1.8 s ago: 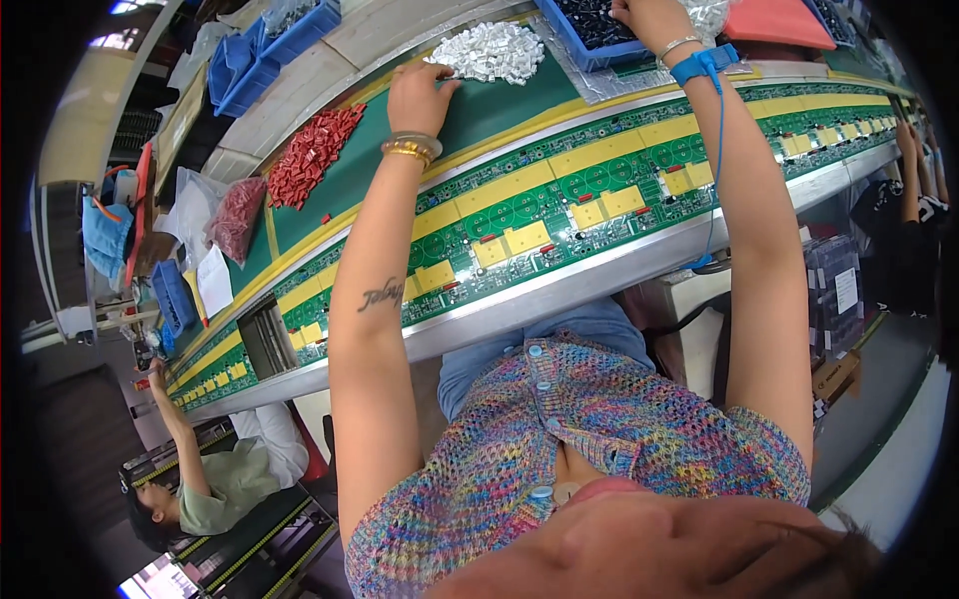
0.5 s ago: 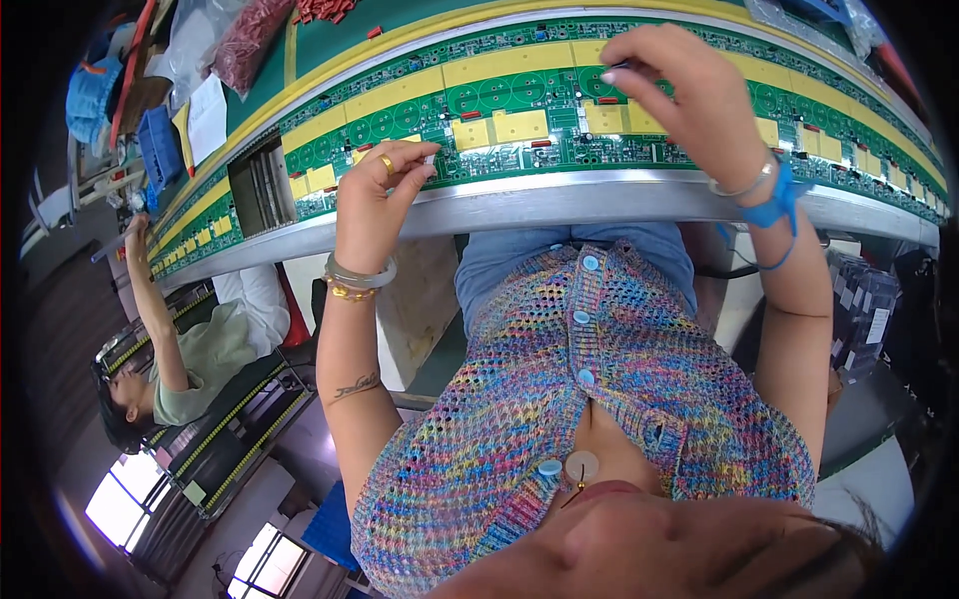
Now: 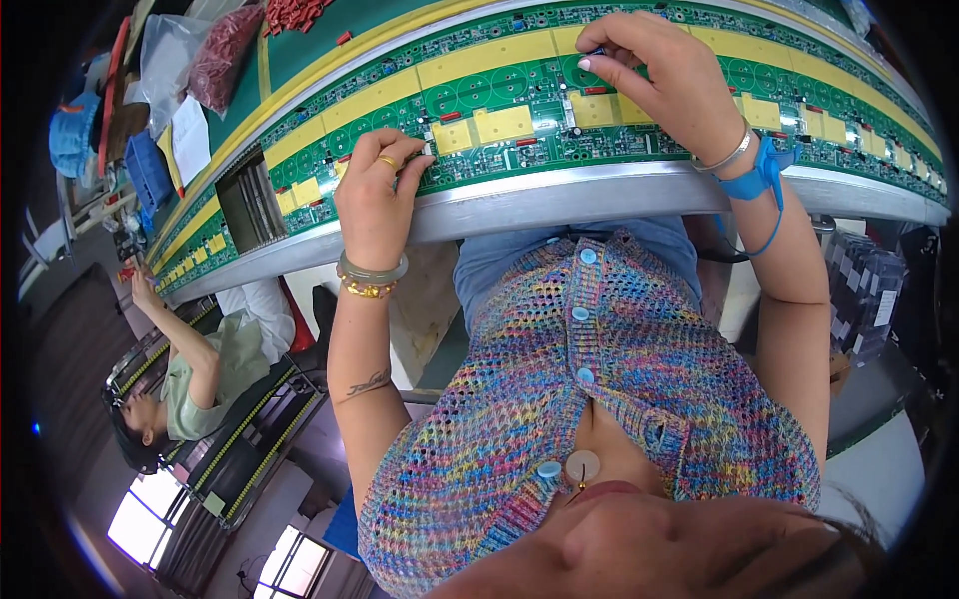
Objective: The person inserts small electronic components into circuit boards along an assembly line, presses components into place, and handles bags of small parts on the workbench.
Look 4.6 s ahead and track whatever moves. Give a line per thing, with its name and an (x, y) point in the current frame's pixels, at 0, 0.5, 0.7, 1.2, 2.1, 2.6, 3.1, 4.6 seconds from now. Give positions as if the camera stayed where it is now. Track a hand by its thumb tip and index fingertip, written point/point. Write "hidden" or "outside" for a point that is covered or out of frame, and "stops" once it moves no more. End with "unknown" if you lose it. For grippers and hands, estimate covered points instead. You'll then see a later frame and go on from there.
small white connector: (427, 150) (433, 147) (434, 147) (334, 171) (334, 171) hidden hidden hidden
small black capacitor: (584, 57) (581, 60) (577, 63) (487, 133) (454, 156) hidden hidden hidden
small white connector: hidden hidden hidden hidden hidden hidden outside (351, 177)
left hand: (428, 161)/(421, 147) (433, 157)/(426, 144) (443, 172)/(436, 148) (405, 201)/(387, 187) (397, 199)/(390, 186) (441, 78)/(431, 56) outside (350, 186)/(342, 174)
right hand: (594, 65)/(592, 48) (590, 67)/(585, 48) (589, 70)/(574, 50) (495, 134)/(504, 121) (467, 144)/(473, 129) unknown

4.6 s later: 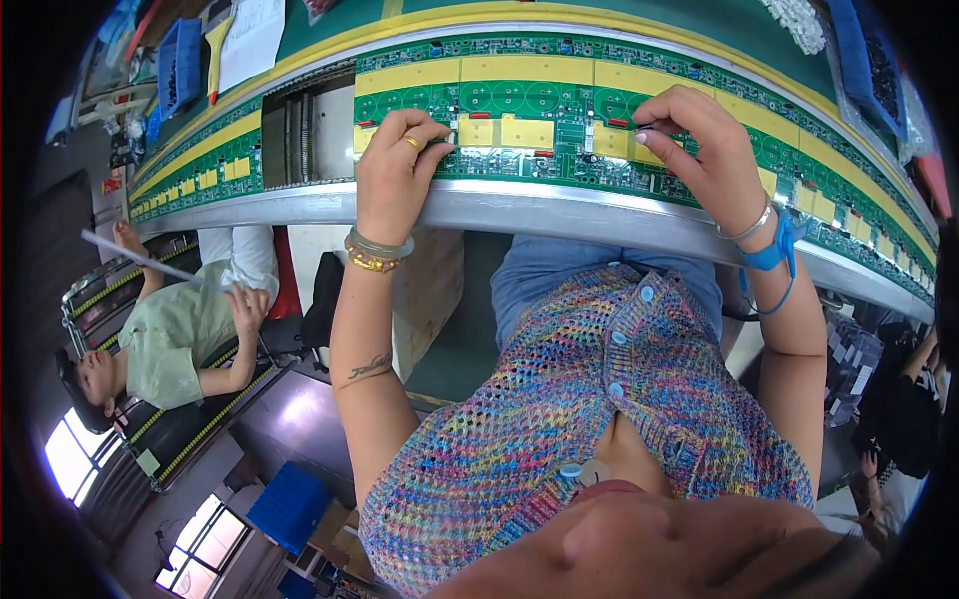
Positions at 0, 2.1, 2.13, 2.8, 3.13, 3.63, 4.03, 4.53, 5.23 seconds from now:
green circuit board panel with yellow tape: (207, 162) (207, 162) (207, 162) (207, 162) (236, 148) (261, 142) (289, 137) (297, 137) (309, 129)
small black capacitor: (635, 129) (471, 139) (470, 139) hidden hidden hidden hidden hidden hidden
left hand: (447, 147)/(445, 131) (425, 167)/(414, 148) (425, 167)/(415, 147) (324, 181)/(304, 166) (283, 165)/(256, 172) unknown
right hand: (645, 139)/(647, 122) (482, 146)/(486, 134) (482, 147)/(485, 134) outside outside (515, 13)/outside (361, 56)/(366, 46) (361, 54)/(366, 46) outside

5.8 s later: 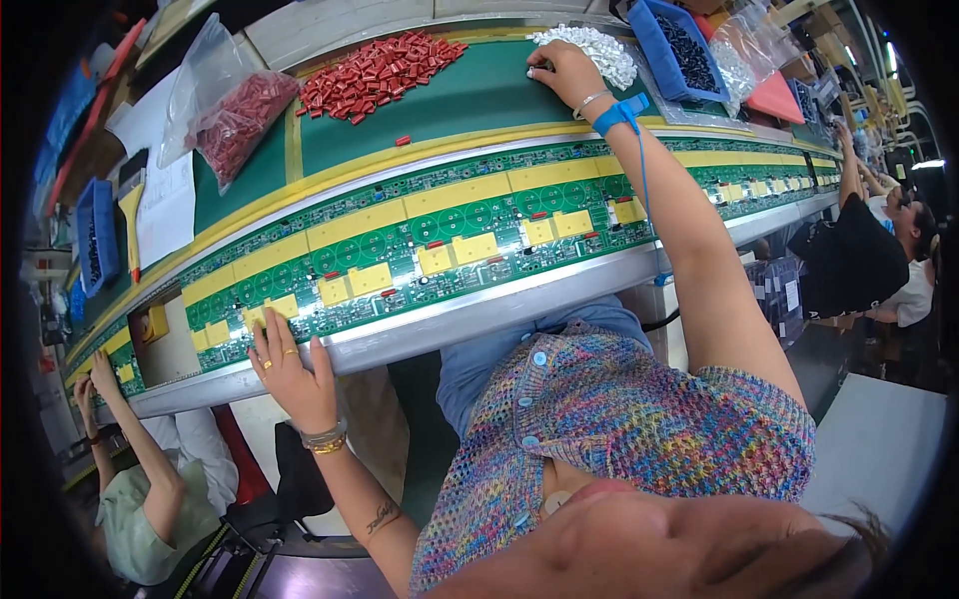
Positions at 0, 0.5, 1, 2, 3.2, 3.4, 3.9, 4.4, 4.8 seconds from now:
green circuit board panel with yellow tape: (247, 299) (280, 293) (312, 274) stops
green circuit board panel with yellow tape: hidden hidden (116, 381) (116, 381) (116, 381) (116, 381) (120, 372) (134, 348) (181, 317)
left hand: (312, 343)/(277, 313) (333, 341)/(292, 313) (431, 308)/(381, 283) (428, 305)/(385, 279) (238, 353)/(201, 360) (207, 353)/(176, 367) (164, 354)/(145, 379) (184, 347)/(166, 362) (250, 353)/(217, 349)
right hand: (532, 72)/(533, 65) (397, 160)/(392, 150) (337, 200)/(337, 192) (296, 204)/(294, 195) (597, 116)/(599, 115) (604, 125)/(607, 124) (616, 139)/(618, 135) (606, 130)/(607, 125) (574, 70)/(569, 62)

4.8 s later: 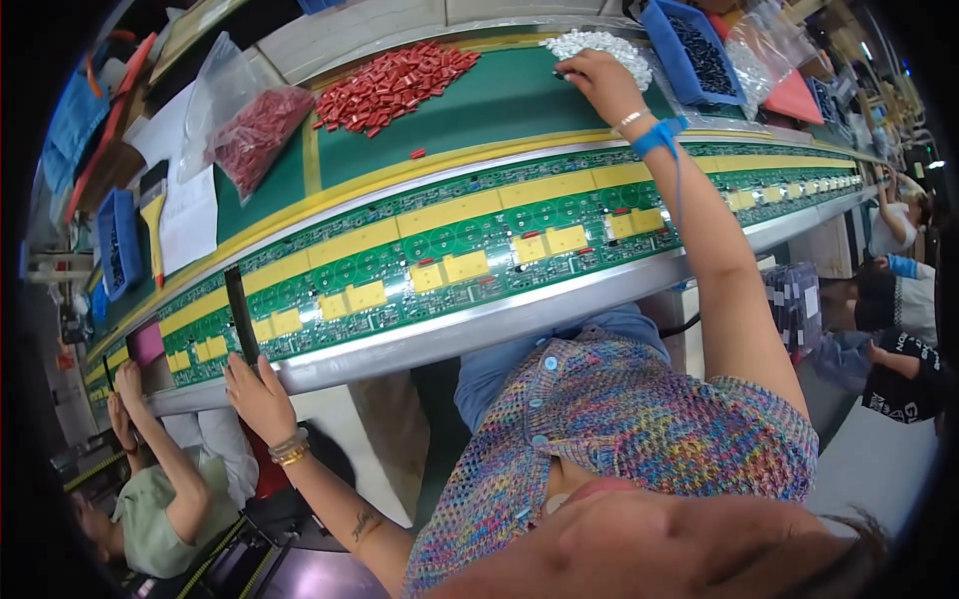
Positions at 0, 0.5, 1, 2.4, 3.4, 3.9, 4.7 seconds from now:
green circuit board panel with yellow tape: (198, 329) (188, 353) (174, 373) (188, 381) stops
left hand: (262, 361)/(232, 356) (295, 354)/(256, 350) (257, 342)/(240, 341) (261, 344)/(242, 341) (259, 349)/(241, 344) (253, 359)/(234, 352) (259, 342)/(243, 339)
right hand: (569, 80)/(564, 73) (556, 78)/(555, 70) (259, 258)/(257, 251) (240, 255)/(241, 248) (425, 73)/(431, 62) (550, 77)/(562, 72) (219, 266)/(219, 257)

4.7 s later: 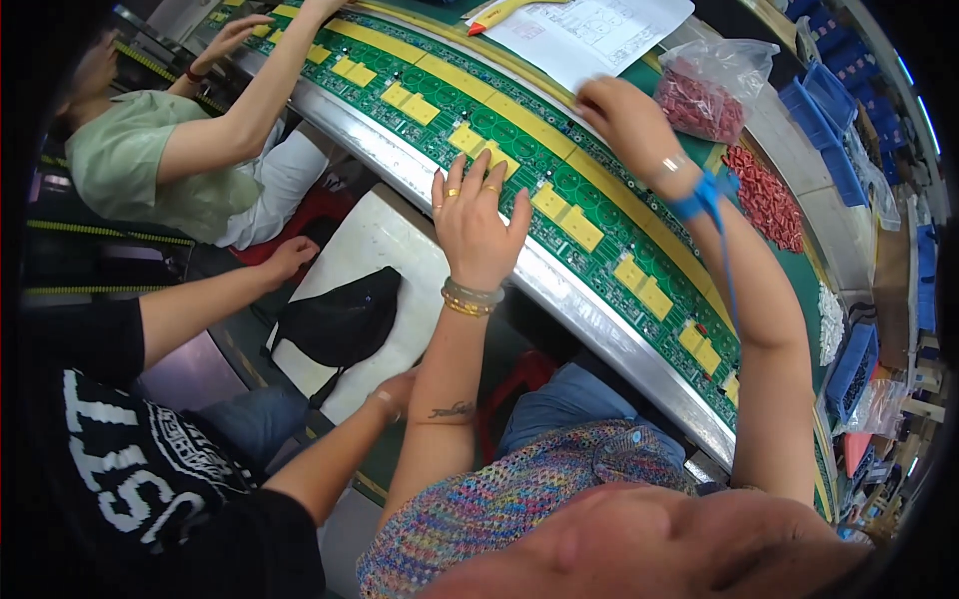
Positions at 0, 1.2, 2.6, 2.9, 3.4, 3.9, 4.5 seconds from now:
clear plastic bag of black components: hidden hidden (893, 181) (859, 159) (914, 239) (853, 349) (830, 338)
clear plastic bag of small dark components: hidden hidden hidden hidden (916, 224) (916, 224) (860, 167)
right hand: (583, 112)/(588, 106) (505, 70)/(515, 66) (792, 167)/(804, 141) (859, 170)/(873, 167) (923, 202)/(911, 195) (857, 299)/(852, 297) (813, 345)/(809, 325)

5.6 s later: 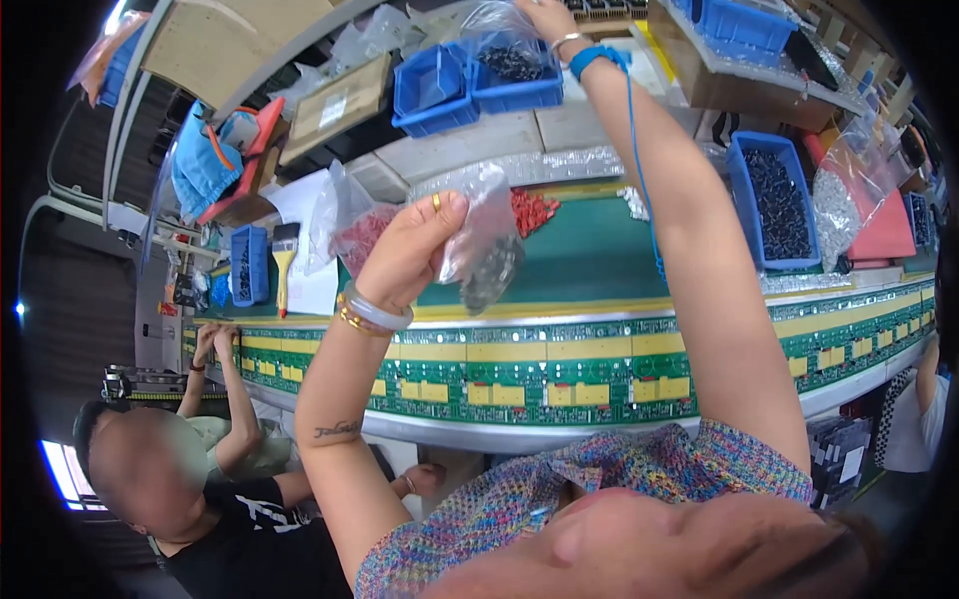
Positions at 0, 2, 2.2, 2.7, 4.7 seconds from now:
clear plastic bag of small dark components: (482, 247) (570, 236) (559, 244) (556, 238) (541, 295)
left hand: (461, 197)/(461, 225) (587, 269)/(538, 208) (585, 263)/(540, 220) (584, 265)/(526, 216) (433, 424)/(438, 395)
right hand: (519, 10)/(519, 1) (556, 191)/(562, 178) (532, 197)/(534, 177) (547, 218)/(537, 214) (760, 488)/(763, 495)

